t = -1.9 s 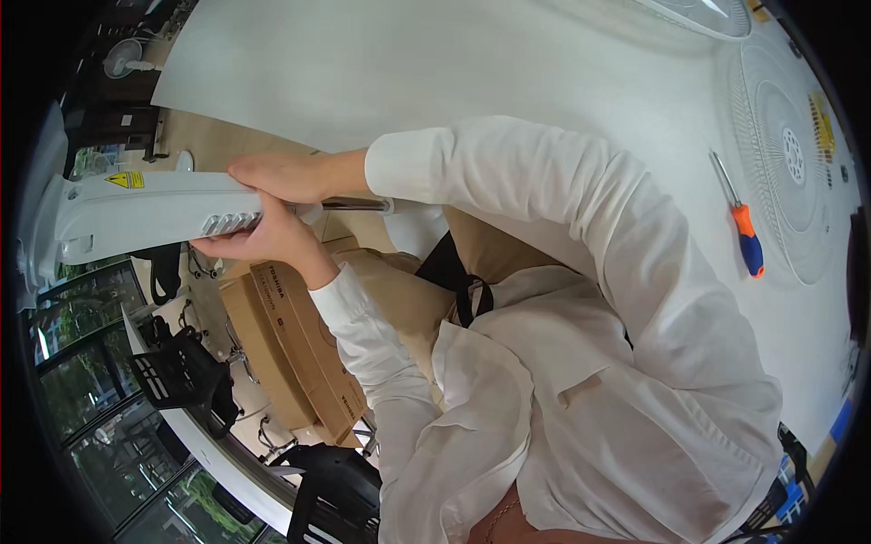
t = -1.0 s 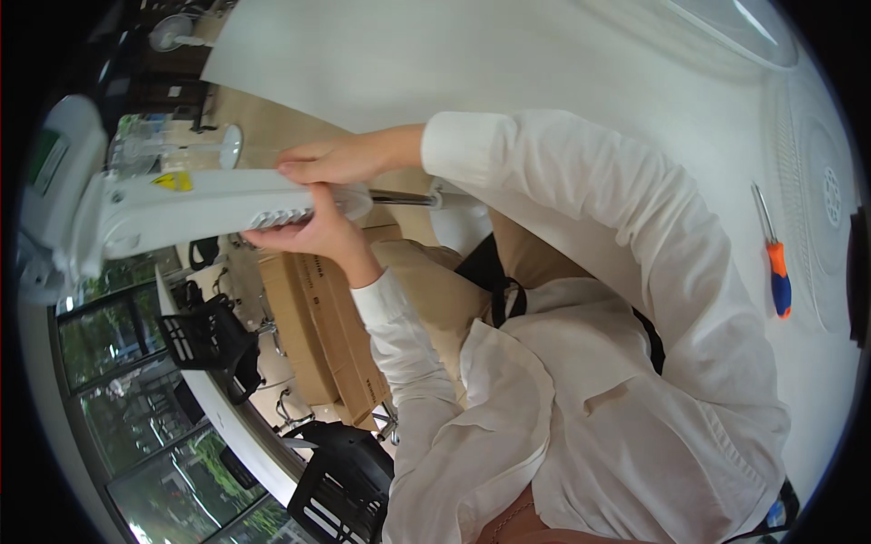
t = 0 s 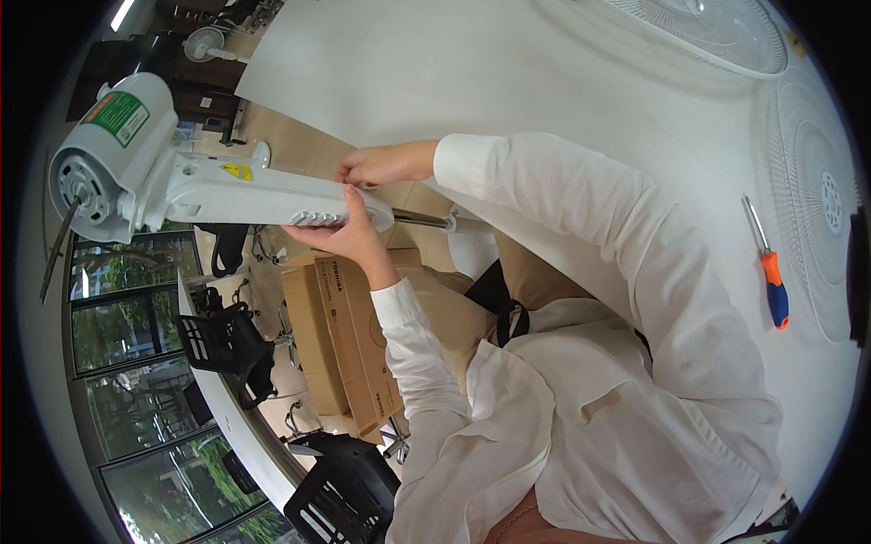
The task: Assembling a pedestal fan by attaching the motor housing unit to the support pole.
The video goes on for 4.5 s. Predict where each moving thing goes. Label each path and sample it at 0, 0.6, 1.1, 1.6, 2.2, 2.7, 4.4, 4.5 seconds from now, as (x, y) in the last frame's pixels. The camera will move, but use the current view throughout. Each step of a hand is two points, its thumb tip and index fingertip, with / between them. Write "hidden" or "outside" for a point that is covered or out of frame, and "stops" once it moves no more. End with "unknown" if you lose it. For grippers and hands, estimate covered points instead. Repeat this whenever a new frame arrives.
white fan motor housing with control column: (218, 190) (219, 185) (231, 175) (248, 158) (238, 190) (249, 193) (228, 203) (228, 202)
left hand: (349, 190)/(282, 212) (352, 190)/(286, 201) (354, 201)/(299, 182) (357, 207)/(314, 170) (336, 233)/(293, 198) (333, 232)/(288, 201) (326, 221)/(274, 220) (327, 220)/(274, 220)
right hand: (344, 179)/(336, 190) (375, 186)/(357, 187) (368, 183)/(364, 185) (385, 179)/(375, 180) (392, 168)/(376, 171) (393, 217)/(387, 210) (354, 207)/(354, 214) (353, 207)/(353, 215)

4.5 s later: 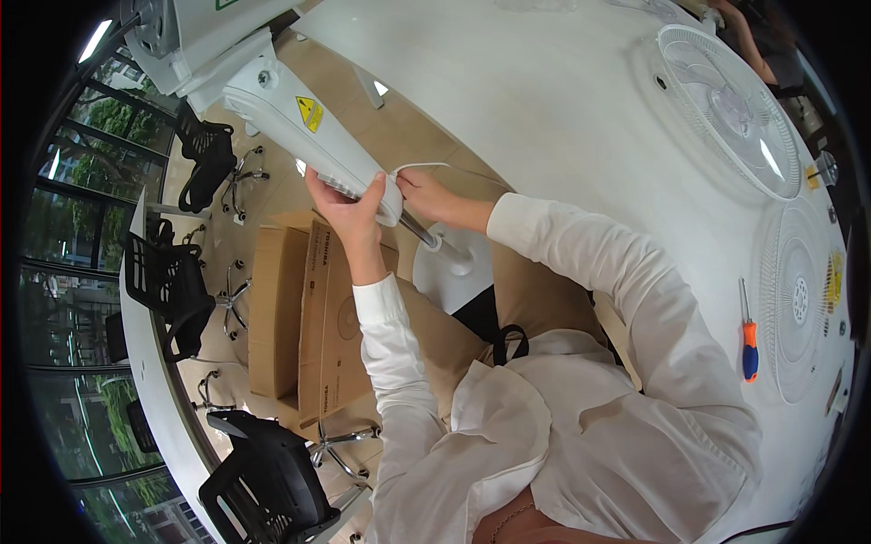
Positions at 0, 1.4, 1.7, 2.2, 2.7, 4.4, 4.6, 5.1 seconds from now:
white fan motor housing with control column: (283, 107) (258, 107) (254, 110) (260, 120) (328, 130) (281, 105) (396, 63) (732, 339)
chrome support pole: (418, 228) (418, 228) (418, 228) (418, 228) (418, 228) (418, 228) (418, 228) (417, 206)
left hand: (383, 177)/(321, 153) (370, 181)/(317, 149) (369, 183)/(319, 154) (372, 190)/(326, 159) (384, 188)/(333, 157) (346, 137)/(266, 49) (329, 182)/(311, 154) (426, 221)/(410, 197)
right hand: (398, 180)/(390, 188) (399, 185)/(388, 182) (399, 186)/(389, 183) (404, 192)/(392, 185) (375, 149)/(354, 118) unknown

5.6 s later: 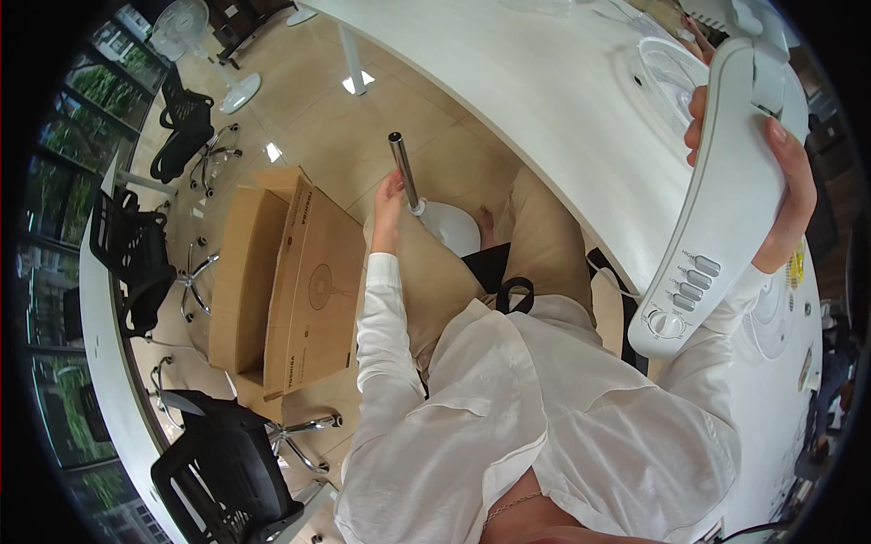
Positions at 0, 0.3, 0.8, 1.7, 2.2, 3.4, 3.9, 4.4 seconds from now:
white fan motor housing with control column: (728, 184) (713, 162) (686, 115) (677, 98) (666, 98) (593, 80) (579, 110) (576, 114)
left hand: (401, 194)/(400, 170) (405, 198)/(400, 177) (404, 161)/(390, 137) (403, 152)/(393, 141) (407, 147)/(396, 137) (405, 156)/(400, 142) (409, 159)/(402, 144) (411, 163)/(402, 146)
right hand: (762, 129)/(741, 85) (747, 133)/(698, 82) (713, 87)/(657, 69) (709, 70)/(659, 48) (707, 59)/(657, 27) (582, 72)/(578, 73) (560, 89)/(562, 87) (556, 93)/(564, 94)

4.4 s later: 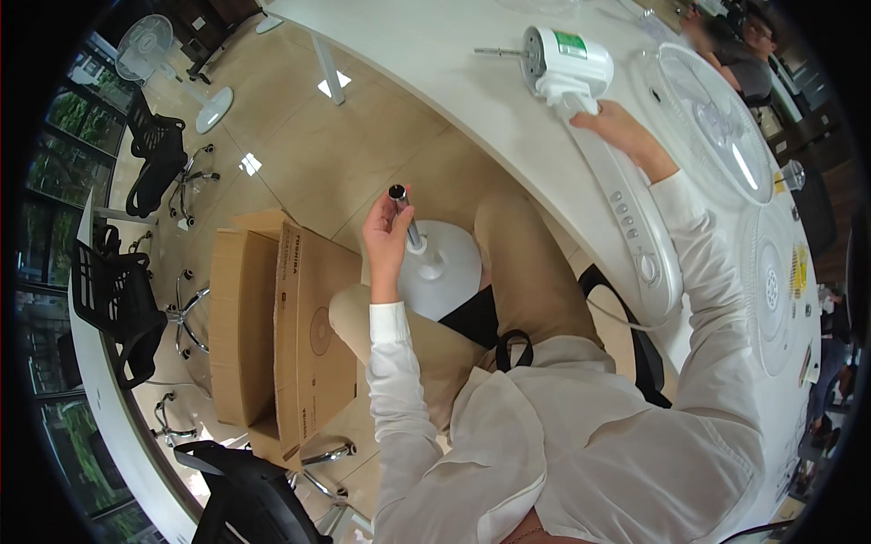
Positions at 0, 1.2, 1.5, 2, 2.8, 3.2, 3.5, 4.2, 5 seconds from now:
chrome support pole: (407, 220) (415, 233) (402, 262) (387, 271) (382, 279) (377, 275) (328, 241) (322, 238) (718, 258)
left hand: (410, 208)/(399, 187) (427, 269)/(413, 247) (429, 263)/(413, 251) (423, 256)/(414, 248) (415, 261)/(408, 253) (418, 251)/(413, 243) (395, 235)/(387, 226) (380, 249)/(360, 214) (705, 313)/(707, 239)
right hand: (575, 122)/(578, 116) (426, 228)/(433, 232) (412, 242)/(430, 249) (415, 244)/(418, 246) (415, 245)/(425, 249) (416, 245)/(416, 246) (414, 245)/(421, 249) (439, 223)/(437, 212) (638, 294)/(669, 265)

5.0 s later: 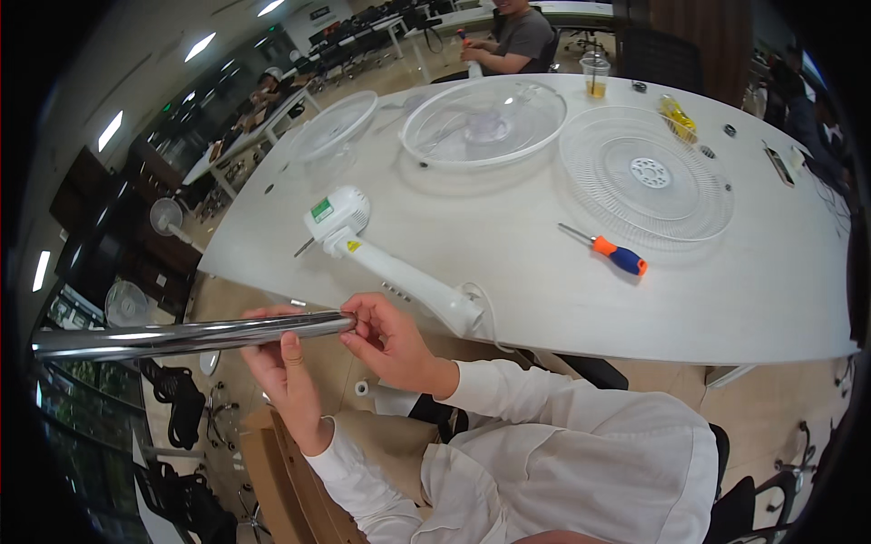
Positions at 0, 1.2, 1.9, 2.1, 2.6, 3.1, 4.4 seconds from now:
chrome support pole: (197, 336) (233, 235) (327, 321) (345, 335) (334, 374) (350, 389) (333, 397)
left hand: (289, 331)/(266, 307) (342, 278)/(323, 245) (374, 323)/(364, 288) (383, 335)/(381, 301) (303, 376)/(304, 360) (341, 384)/(343, 372) (363, 398)/(369, 394)
right hand: (346, 338)/(343, 311) (407, 309)/(409, 279) (431, 314)/(442, 272) (426, 309)/(432, 292) (391, 362)/(403, 337) (357, 404)/(356, 390) (274, 396)/(285, 385)

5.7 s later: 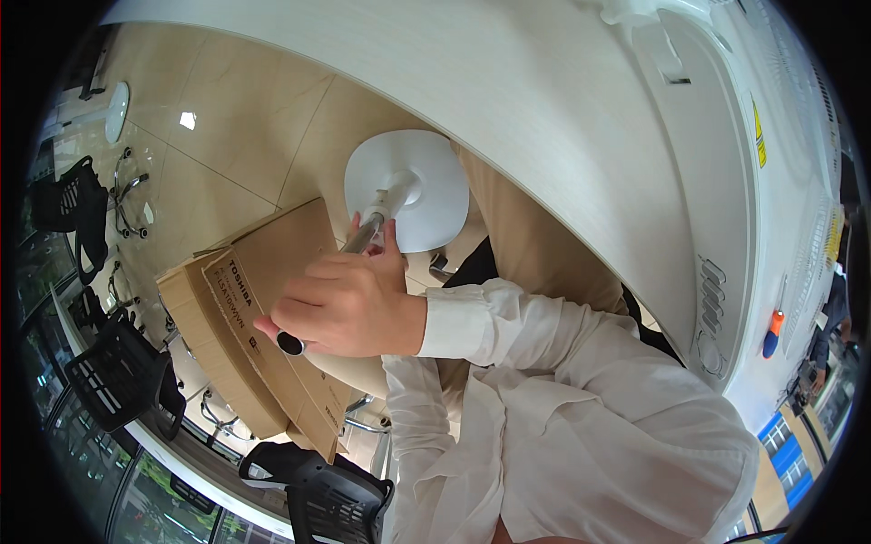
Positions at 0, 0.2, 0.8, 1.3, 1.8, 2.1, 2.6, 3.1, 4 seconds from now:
chrome support pole: (357, 245) (322, 305) (340, 270) (344, 264) (360, 245) (376, 234) (416, 235) (420, 228) (417, 228)
left hand: (379, 238)/(363, 233) (374, 233)/(362, 233) (385, 222)/(369, 219) (378, 224)/(358, 219) (385, 219)/(373, 216) (388, 219)/(371, 220) stops
right hand: (273, 324)/(307, 319) (300, 312)/(287, 266) (373, 198)/(376, 190) (383, 198)/(371, 195) (388, 197)/(375, 194) (388, 193)/(376, 191) (393, 194)/(384, 193) (392, 193)/(382, 193) (384, 189)/(399, 188)

